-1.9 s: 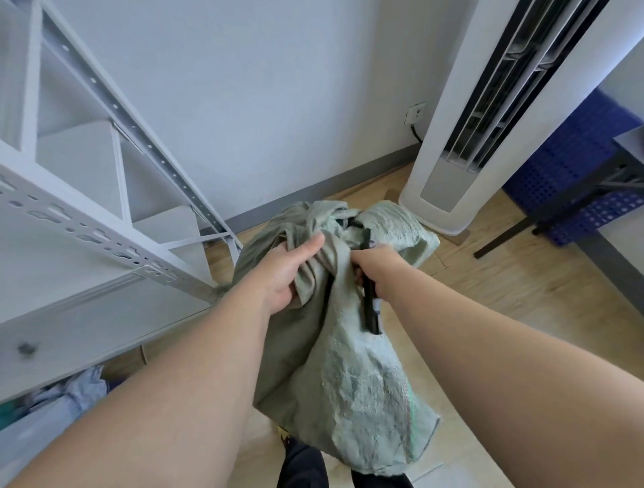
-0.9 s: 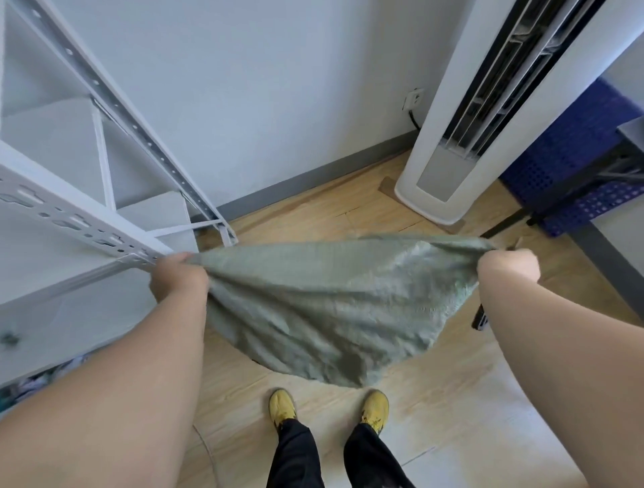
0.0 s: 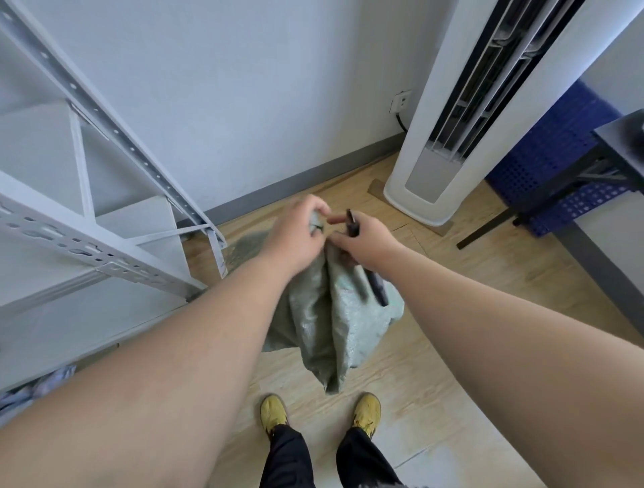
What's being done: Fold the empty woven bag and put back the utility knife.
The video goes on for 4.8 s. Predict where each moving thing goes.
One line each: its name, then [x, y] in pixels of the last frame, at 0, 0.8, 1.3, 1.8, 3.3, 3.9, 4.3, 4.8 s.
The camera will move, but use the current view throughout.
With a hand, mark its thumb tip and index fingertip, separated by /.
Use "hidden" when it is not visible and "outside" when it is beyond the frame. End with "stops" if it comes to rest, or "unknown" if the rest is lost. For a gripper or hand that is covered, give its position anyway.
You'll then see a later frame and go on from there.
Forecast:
green woven bag: [327, 297] [344, 287] [333, 314] [338, 239] [292, 254] [316, 260] [315, 269] [290, 256]
black utility knife: [366, 262] [379, 239] [388, 298] [378, 268] [395, 250] [371, 200] [358, 195] [381, 276]
left hand: [315, 229]/[328, 213] [302, 271]/[300, 251] [286, 252]/[292, 251] [299, 201]/[295, 201] [286, 230]/[261, 220] [275, 199]/[275, 210] [320, 293]/[294, 254] [257, 243]/[240, 229]
right hand: [335, 235]/[329, 224] [347, 203]/[347, 195] [345, 263]/[349, 269] [340, 269]/[382, 231] [337, 212]/[350, 207] [329, 205]/[349, 198] [315, 201]/[321, 217] [325, 234]/[339, 244]

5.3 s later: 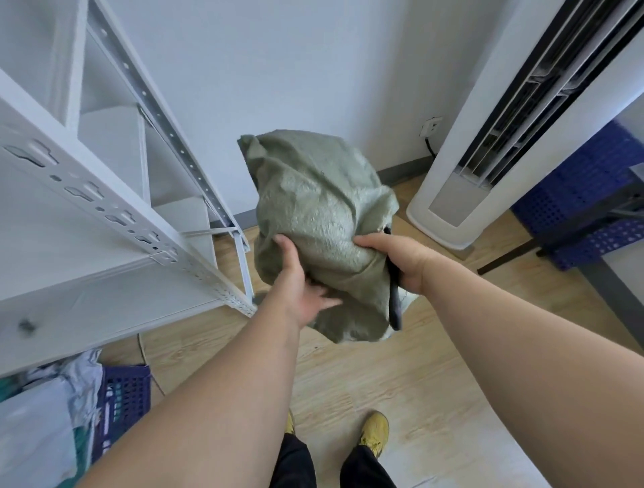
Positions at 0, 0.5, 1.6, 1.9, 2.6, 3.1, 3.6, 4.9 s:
green woven bag: [324, 231] [314, 209] [312, 234] [285, 215] [286, 282] [290, 289] [296, 294] [296, 294]
black utility knife: [393, 282] [410, 277] [340, 272] [317, 257] [304, 285] [327, 292] [323, 292] [265, 251]
left hand: [281, 226]/[315, 258] [297, 245]/[305, 241] [294, 236]/[286, 257] [277, 242]/[263, 248] [296, 280]/[289, 266] [287, 303]/[285, 288] [315, 291]/[311, 287] [266, 266]/[280, 279]
right hand: [349, 244]/[352, 249] [360, 236]/[378, 251] [330, 248]/[335, 251] [303, 243]/[307, 242] [300, 284]/[298, 271] [307, 290]/[304, 278] [308, 280]/[307, 276] [265, 260]/[257, 270]

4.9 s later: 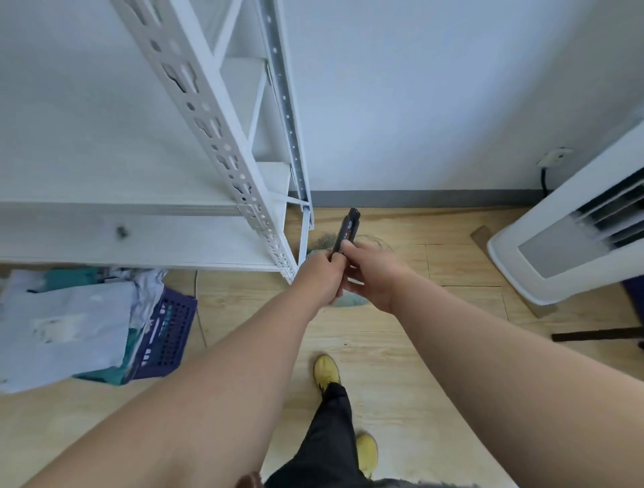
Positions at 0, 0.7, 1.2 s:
black utility knife: [345, 236] [182, 255] [168, 178]
left hand: [341, 251]/[351, 269] [200, 250]/[218, 266] [125, 188]/[147, 192]
right hand: [342, 245]/[331, 252] [198, 297]/[196, 290] [171, 204]/[170, 203]

